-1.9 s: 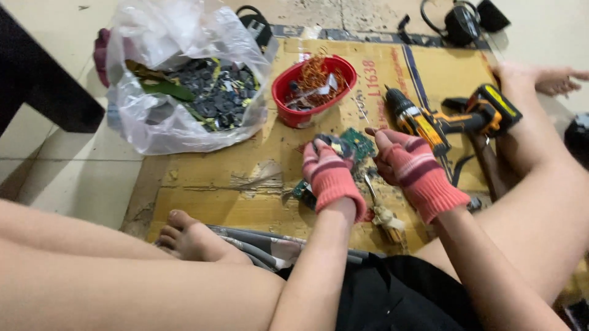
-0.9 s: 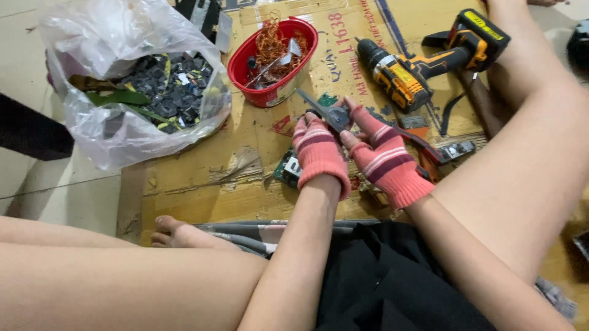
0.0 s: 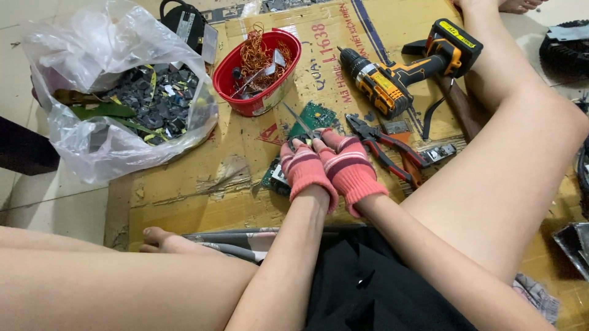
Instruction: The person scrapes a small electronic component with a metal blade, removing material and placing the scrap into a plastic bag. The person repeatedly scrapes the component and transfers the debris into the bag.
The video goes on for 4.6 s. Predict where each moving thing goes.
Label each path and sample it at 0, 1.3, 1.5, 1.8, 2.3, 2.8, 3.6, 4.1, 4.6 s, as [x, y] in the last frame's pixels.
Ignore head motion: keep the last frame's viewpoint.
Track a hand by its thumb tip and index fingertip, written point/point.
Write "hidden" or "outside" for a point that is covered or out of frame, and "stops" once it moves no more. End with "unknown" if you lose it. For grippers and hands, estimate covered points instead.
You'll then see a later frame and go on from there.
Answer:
yellow-handled metal knife: [312, 136] [326, 143] [301, 123] [167, 81] [280, 89] [305, 90] [322, 82] [343, 68] [353, 125]
small dark gray electronic component: [305, 140] [305, 137] [300, 138] [299, 136] [296, 132] [293, 128] [294, 127] [301, 113] [320, 107]
left hand: [295, 141]/[291, 135] [299, 126]/[292, 122] [290, 127]/[287, 126] [285, 144]/[291, 140] [293, 143]/[304, 126] [281, 140]/[291, 131] [279, 136]/[292, 122] [302, 109]/[302, 116] [304, 97]/[297, 106]
right hand: [312, 141]/[316, 133] [326, 150]/[331, 136] [298, 131]/[301, 118] [167, 90]/[187, 63] [275, 94]/[288, 79] [298, 88]/[313, 82] [310, 84]/[334, 84] [337, 72]/[353, 77] [351, 122]/[348, 106]

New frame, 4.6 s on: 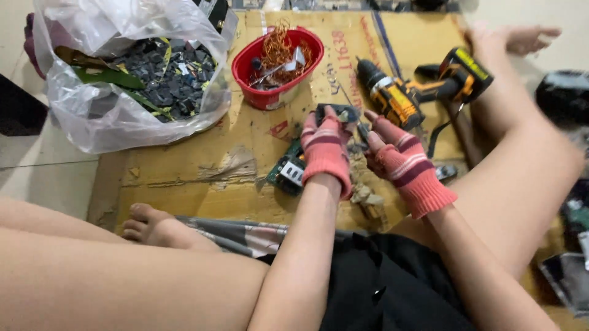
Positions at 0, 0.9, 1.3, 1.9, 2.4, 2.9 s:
yellow-handled metal knife: [368, 138] [350, 152] [350, 147] [361, 138] [377, 131] [347, 149]
small dark gray electronic component: [337, 115] [337, 139] [335, 139] [344, 134] [326, 142] [333, 138]
left hand: [326, 102]/[313, 109] [336, 112]/[322, 112] [333, 113]/[325, 113] [342, 119]/[341, 123] [320, 125]/[317, 129] [316, 124]/[331, 137]
right hand: [368, 134]/[366, 119] [349, 152]/[348, 128] [342, 150]/[346, 135] [359, 137]/[363, 135] [374, 131]/[375, 129] [350, 154]/[342, 125]

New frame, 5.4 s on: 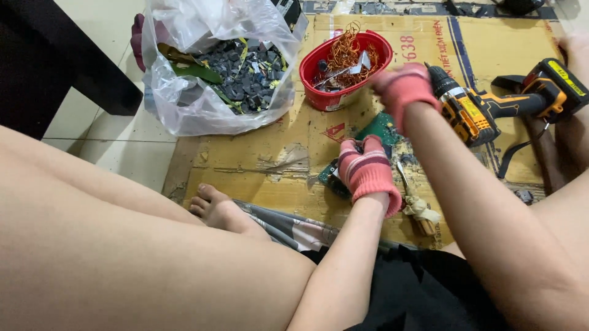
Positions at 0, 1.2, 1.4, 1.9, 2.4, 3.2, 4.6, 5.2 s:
yellow-handled metal knife: hidden [383, 161] [384, 160] [386, 162] [390, 155] hidden hidden [395, 152]
small dark gray electronic component: [360, 144] [376, 146] [375, 144] [374, 148] [378, 147] [385, 139] [397, 149] [393, 148]
left hand: [369, 138]/[365, 143] [380, 135]/[376, 134] [379, 134]/[374, 133] [376, 129]/[370, 128] [376, 124]/[368, 123] [372, 126]/[362, 128] [394, 139]/[380, 141] [409, 153]/[397, 144]
right hand: [375, 85]/[382, 88] [380, 164]/[379, 138] [384, 164]/[380, 138] [388, 164]/[384, 137] [389, 159]/[390, 138] [392, 149]/[388, 133] [410, 144]/[399, 147] [404, 147]/[396, 160]

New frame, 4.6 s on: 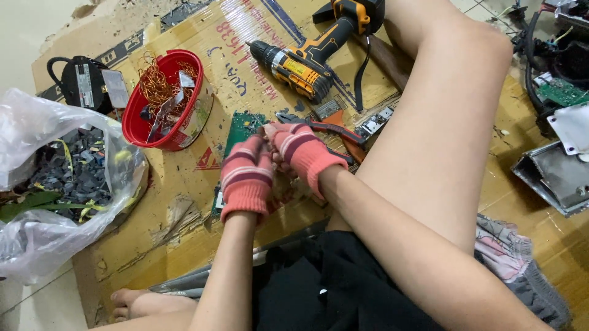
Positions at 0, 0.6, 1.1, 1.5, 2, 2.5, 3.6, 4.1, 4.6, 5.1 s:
yellow-handled metal knife: hidden [268, 135] [281, 126] [278, 130] [278, 132] [282, 135] hidden hidden [283, 128] [287, 128]
small dark gray electronic component: [263, 134] [260, 136] [260, 154] [260, 154] [260, 154] [256, 156] hidden [233, 141] [267, 148] [271, 150]
left hand: [246, 133]/[244, 137] [269, 134]/[264, 128] [113, 130]/[106, 121] [113, 152]/[110, 153] [160, 157]/[149, 151] [261, 174]/[246, 154] [272, 165]/[268, 153] [233, 148]/[228, 139] [262, 147]/[257, 153] [264, 157]/[260, 162]
right hand: [264, 127]/[268, 129] [274, 125]/[273, 142] [282, 115]/[271, 132] [277, 110]/[279, 139] [276, 112]/[273, 132] [280, 110]/[279, 135] [277, 121]/[267, 141] [286, 114]/[274, 122] [268, 126]/[280, 139] [276, 133]/[285, 141]

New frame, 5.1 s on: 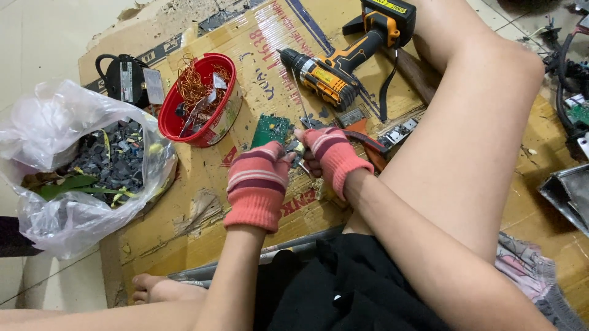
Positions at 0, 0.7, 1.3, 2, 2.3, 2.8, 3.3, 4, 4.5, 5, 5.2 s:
yellow-handled metal knife: [310, 131] [311, 130] [306, 125] [312, 114] [322, 110] [278, 121] [267, 142] [266, 130] [286, 113] [132, 100] [107, 109]
small dark gray electronic component: [294, 150] [296, 154] [291, 154] [286, 139] [283, 124] [254, 128] [254, 124] [251, 121] [262, 133] [259, 136] [258, 138]
left hand: [286, 156]/[282, 161] [295, 161]/[292, 160] [294, 154]/[288, 159] [256, 133]/[287, 138] [299, 127]/[290, 120] [256, 128]/[258, 122] [256, 134]/[260, 120] [264, 128]/[259, 124] [260, 125]/[256, 123] [246, 141]/[266, 141] [245, 143]/[266, 143]
right hand: [299, 134]/[308, 143] [304, 139]/[307, 136] [293, 130]/[298, 133] [297, 107]/[308, 124] [304, 102]/[310, 119] [272, 123]/[275, 123] [265, 145]/[260, 127] [263, 138]/[263, 124] [287, 125]/[279, 108] [130, 110]/[129, 98] [103, 117]/[108, 98]

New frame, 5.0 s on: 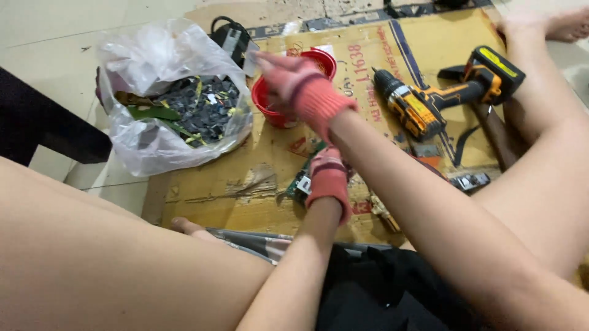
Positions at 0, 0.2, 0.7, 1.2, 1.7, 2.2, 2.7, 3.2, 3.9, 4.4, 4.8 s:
yellow-handled metal knife: [261, 64] [239, 63] [359, 140] [351, 153] [350, 148] [347, 144] [281, 109] [256, 78] [277, 79] [341, 161] [352, 149]
small dark gray electronic component: [341, 138] [340, 138] [338, 140] [346, 138] [348, 139] [333, 144] hidden hidden [315, 143] [330, 139] [342, 138]
left hand: [313, 139]/[328, 146] [309, 140]/[326, 148] [317, 128]/[340, 147] [327, 134]/[346, 153] [328, 141]/[347, 158] [325, 143]/[344, 159] [308, 145]/[330, 156] [293, 146]/[317, 155] [304, 139]/[321, 149] [320, 136]/[334, 147] [327, 130]/[339, 140]
right hand: [260, 72]/[256, 62] [238, 68]/[240, 54] [354, 137]/[354, 125] [353, 156]/[355, 126] [351, 152]/[356, 136] [347, 152]/[344, 138] [285, 117]/[279, 105] [252, 74]/[253, 74] [274, 74]/[277, 74] [346, 159]/[344, 135] [354, 151]/[351, 120]

